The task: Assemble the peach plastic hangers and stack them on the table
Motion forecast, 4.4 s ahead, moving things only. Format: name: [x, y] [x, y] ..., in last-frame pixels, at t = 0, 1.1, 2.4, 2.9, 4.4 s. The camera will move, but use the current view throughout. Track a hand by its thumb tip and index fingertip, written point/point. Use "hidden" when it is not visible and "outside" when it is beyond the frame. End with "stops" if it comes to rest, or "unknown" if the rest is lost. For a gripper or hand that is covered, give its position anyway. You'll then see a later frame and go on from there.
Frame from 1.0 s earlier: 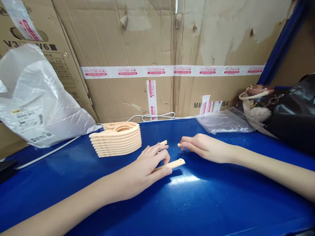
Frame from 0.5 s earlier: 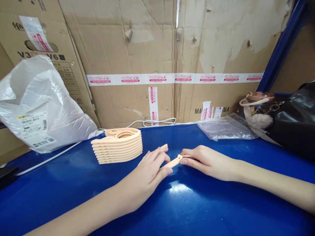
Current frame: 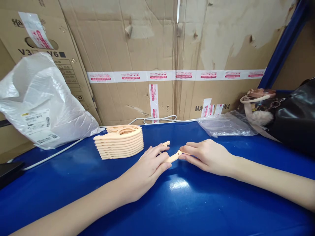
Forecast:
peach folding plastic hanger: [168, 157] [169, 159] [167, 166] [166, 173] [172, 173]
small peach hanger end piece: [184, 153] [184, 155] [195, 158] [185, 155] [177, 159]
left hand: [171, 162]/[175, 165] [171, 165]/[174, 167] [167, 159]/[175, 164] [162, 158]/[165, 157] [160, 161]/[171, 157]
right hand: [181, 156]/[184, 157] [181, 158]/[189, 162] [188, 167]/[190, 165] [196, 170]/[193, 175] [185, 158]/[178, 156]

